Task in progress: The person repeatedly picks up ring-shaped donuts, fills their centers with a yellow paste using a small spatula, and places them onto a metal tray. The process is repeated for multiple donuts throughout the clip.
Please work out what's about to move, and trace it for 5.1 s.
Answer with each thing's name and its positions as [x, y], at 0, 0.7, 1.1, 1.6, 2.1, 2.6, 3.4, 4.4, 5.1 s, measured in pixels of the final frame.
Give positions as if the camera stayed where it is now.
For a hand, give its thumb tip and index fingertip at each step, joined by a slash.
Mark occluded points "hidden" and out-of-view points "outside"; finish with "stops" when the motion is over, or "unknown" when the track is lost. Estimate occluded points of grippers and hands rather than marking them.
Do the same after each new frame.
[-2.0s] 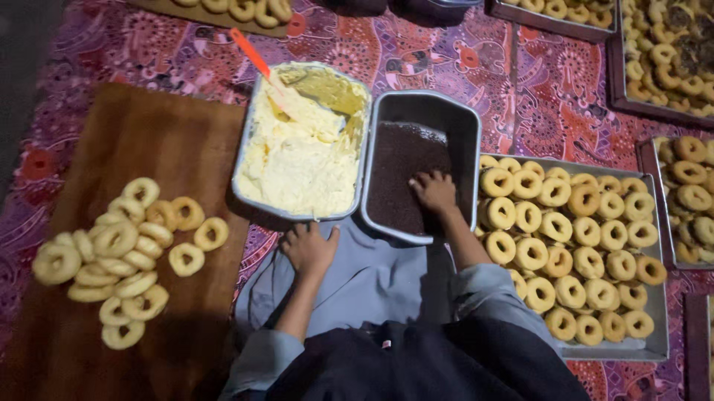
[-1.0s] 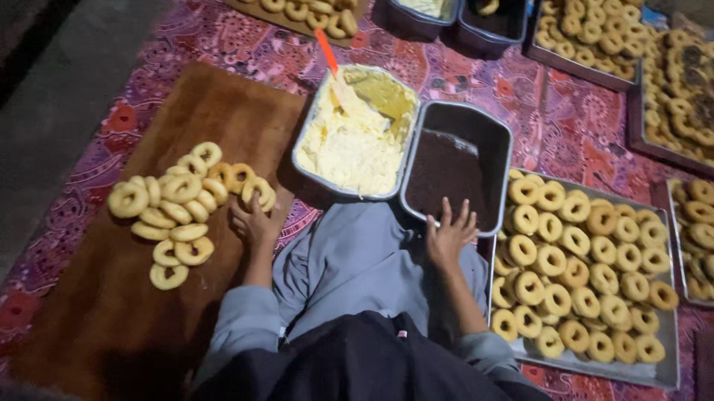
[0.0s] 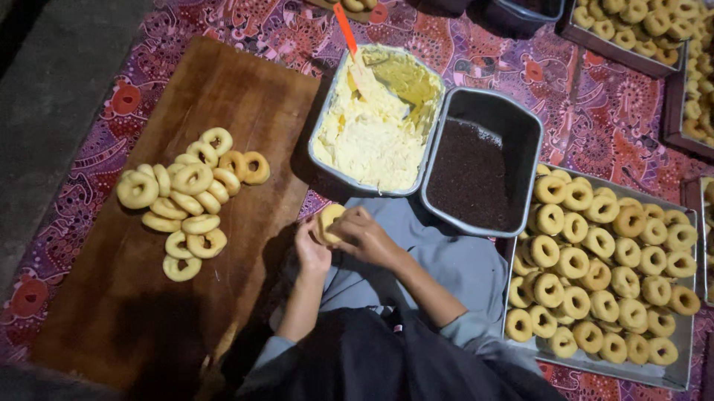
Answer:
pale ring donut: [321, 229] [327, 212] [336, 203] [340, 204] [417, 206] [454, 182] [661, 328] hidden hidden
golden ring donut: [332, 219] [370, 166] [356, 171] [373, 172] [441, 192] [493, 201] [672, 322] hidden hidden
pale ring donut: [201, 224] [201, 224] [201, 224] [201, 224] [201, 224] [201, 224] [201, 224] [194, 232] [344, 241]
golden ring donut: [206, 242] [206, 242] [206, 242] [206, 242] [206, 242] [206, 242] hidden [197, 250] [322, 243]
left hand: [310, 221]/[316, 211] [312, 202]/[323, 202] [317, 196]/[330, 191] [324, 201]/[338, 193] [406, 202]/[414, 200] [447, 181]/[448, 186] [392, 208]/[404, 210] [226, 241]/[198, 231] [335, 257]/[327, 234]
right hand: [338, 246]/[332, 230] [371, 180]/[367, 165] [356, 193]/[354, 180] [363, 191]/[362, 178] [442, 205]/[448, 194] [499, 204]/[498, 192] [655, 321]/[663, 319] [605, 279]/[633, 280] [367, 239]/[360, 230]

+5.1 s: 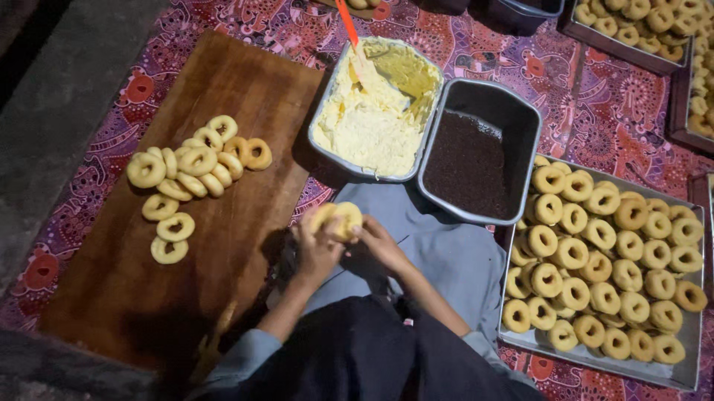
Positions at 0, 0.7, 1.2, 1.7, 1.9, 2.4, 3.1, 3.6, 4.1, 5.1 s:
pale ring donut: [345, 221] [348, 201] [361, 149] [340, 172] [364, 157] [357, 168] [480, 192] [473, 176] [639, 319] [694, 343]
golden ring donut: [322, 219] [335, 208] [326, 193] [330, 191] [335, 188] [341, 189] [468, 171] [482, 180] [642, 317] hidden
left hand: [337, 239]/[329, 216] [323, 206]/[340, 196] [307, 194]/[327, 187] [315, 189]/[328, 181] [319, 190]/[331, 181] [325, 192]/[335, 179] [452, 187]/[450, 183] [452, 174]/[466, 170] [481, 199]/[475, 168] [202, 267]/[157, 267]
right hand: [369, 224]/[363, 217] [353, 203]/[357, 185] [354, 174]/[351, 162] [351, 182]/[349, 173] [354, 181]/[353, 174] [361, 184]/[357, 175] [488, 200]/[487, 192] [490, 190]/[507, 177] [645, 319]/[635, 312] outside

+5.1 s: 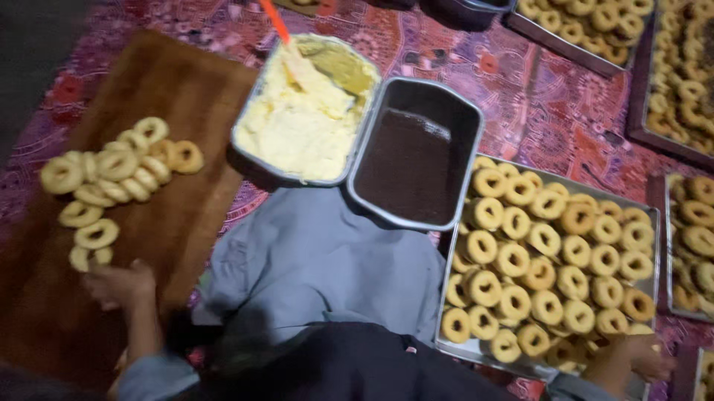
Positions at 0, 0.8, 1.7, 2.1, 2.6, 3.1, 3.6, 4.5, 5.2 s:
pale ring donut: [97, 233] [275, 239] [270, 202] [272, 137] [238, 153] [264, 138] [260, 170] [424, 173] [480, 279]
pale ring donut: [90, 256] [258, 244] [252, 194] [243, 183] [244, 172] [252, 176] [268, 185] [393, 170] [468, 288]
left hand: [138, 262]/[88, 262] [278, 256]/[271, 236] [262, 197]/[262, 186] [231, 187]/[247, 177] [239, 169]/[258, 163] [241, 174]/[259, 166] [262, 181]/[282, 171] [381, 166]/[389, 171] [345, 178]/[337, 153]
right hand: [675, 315]/[698, 332] [362, 243]/[362, 227] [285, 199]/[288, 196] [276, 156]/[277, 143] [265, 165]/[261, 153] [268, 162]/[267, 153] [286, 183]/[281, 167] [425, 189]/[427, 174] [478, 297]/[484, 291]

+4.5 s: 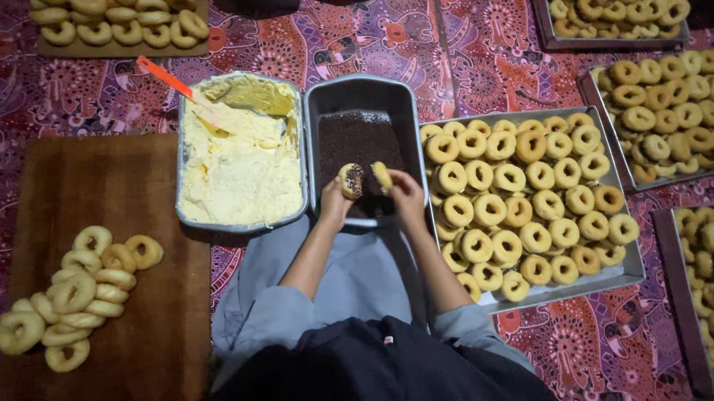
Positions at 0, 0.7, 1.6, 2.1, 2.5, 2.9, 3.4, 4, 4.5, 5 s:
pale ring donut: [382, 176] [474, 244] [475, 267] [475, 280] stops
pale ring donut: [351, 180] [468, 256] hidden hidden hidden hidden hidden hidden hidden hidden
plump pale ring donut: [74, 293] [74, 293] [82, 287] [55, 339] [265, 247] [245, 273] [222, 225] [205, 242] [233, 202] [240, 241]
golden ring donut: [65, 333] [65, 333] [65, 333] [46, 363] [241, 296] [248, 277] [222, 266] [234, 245] [229, 233] [254, 240]
left hand: [338, 179]/[348, 180] [310, 212]/[292, 193] [129, 282]/[83, 282] [90, 317]/[57, 337] [230, 290]/[207, 284] [231, 267]/[227, 258] [202, 269]/[212, 253] [213, 243]/[229, 226] [211, 241]/[221, 222] [236, 240]/[249, 221]
right hand: [389, 187]/[385, 172] [480, 260]/[482, 252] [449, 245]/[464, 234] [281, 273]/[276, 258] [274, 245]/[268, 237] [246, 272]/[241, 251] [235, 244]/[230, 229] [229, 242]/[215, 230] [244, 224]/[235, 211] [262, 252]/[248, 238]

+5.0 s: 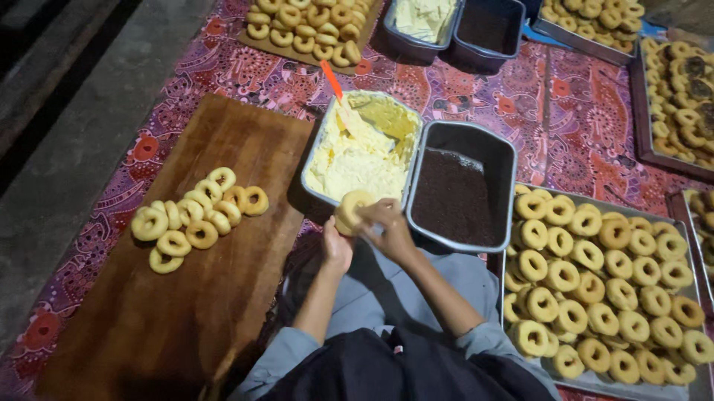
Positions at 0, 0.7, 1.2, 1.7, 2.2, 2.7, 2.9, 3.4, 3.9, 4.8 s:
plump pale ring donut: [357, 207] [427, 219] [407, 228] [464, 225] [453, 206] [580, 300] [614, 372] [566, 348] stops
golden ring donut: [345, 222] [392, 225] [389, 236] [435, 213] [443, 215] [560, 306] [598, 378] hidden hidden hidden
orange-brown ring donut: [235, 198] [235, 198] [235, 198] [235, 198] [235, 198] [235, 198] [235, 198] [235, 198] [231, 194] [340, 252]
pale ring donut: [228, 212] [228, 212] [228, 212] [228, 212] [228, 212] [228, 212] [228, 212] [228, 212] [217, 207] [326, 260]
left hand: [330, 216]/[346, 205] [374, 224]/[389, 213] [379, 228]/[392, 220] [434, 218]/[429, 221] [430, 211]/[441, 208] [450, 214]/[447, 198] [379, 224]/[377, 213] [249, 242]/[232, 240] [248, 197]/[228, 198] [311, 251]/[332, 245]
right hand: [363, 226]/[358, 210] [418, 241]/[421, 225] [414, 247]/[414, 229] [462, 231]/[464, 225] [465, 220]/[472, 208] [584, 311]/[585, 310] [612, 376]/[615, 378] [572, 346]/[598, 352] [496, 259]/[514, 254] [345, 277]/[337, 252]

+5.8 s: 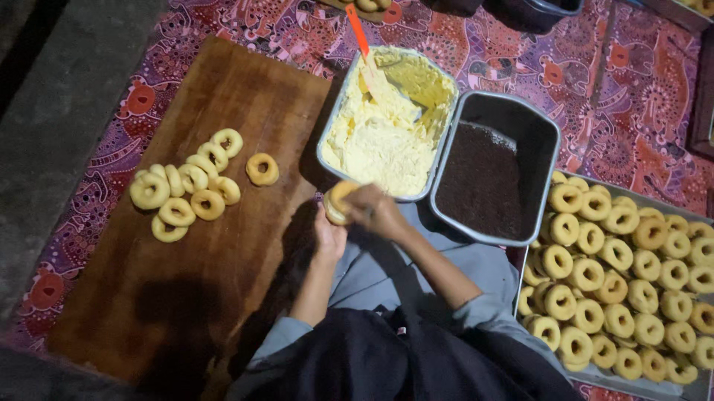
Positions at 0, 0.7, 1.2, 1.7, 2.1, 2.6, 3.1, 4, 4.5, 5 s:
orange-brown ring donut: [345, 196] [482, 204] [481, 188] [593, 272] [614, 348] stops
pale ring donut: [334, 208] [452, 194] [472, 198] [581, 278] hidden hidden hidden hidden hidden hidden
pale ring donut: [225, 189] [225, 189] [225, 189] [225, 189] [225, 189] [224, 186] [362, 263] [339, 205] [340, 213] [409, 218]
golden-brown ring donut: [207, 204] [207, 204] [207, 204] [207, 204] [207, 204] [209, 203] [369, 242] [358, 178] [348, 205] [427, 209]
left hand: [319, 206]/[335, 196] [449, 196]/[445, 194] [452, 189]/[464, 185] [463, 200]/[463, 189] [299, 210]/[305, 202] [243, 185]/[211, 179] [347, 237]/[355, 232] [318, 199]/[339, 196] [323, 200]/[344, 194] [397, 205]/[413, 199]
right hand: [348, 209]/[347, 200] [477, 209]/[483, 202] [498, 204]/[508, 193] [584, 285]/[596, 278] [627, 345]/[613, 336] [593, 284]/[620, 292] [369, 239]/[367, 230] [364, 201]/[357, 188] [360, 215]/[358, 202] [434, 222]/[440, 207]

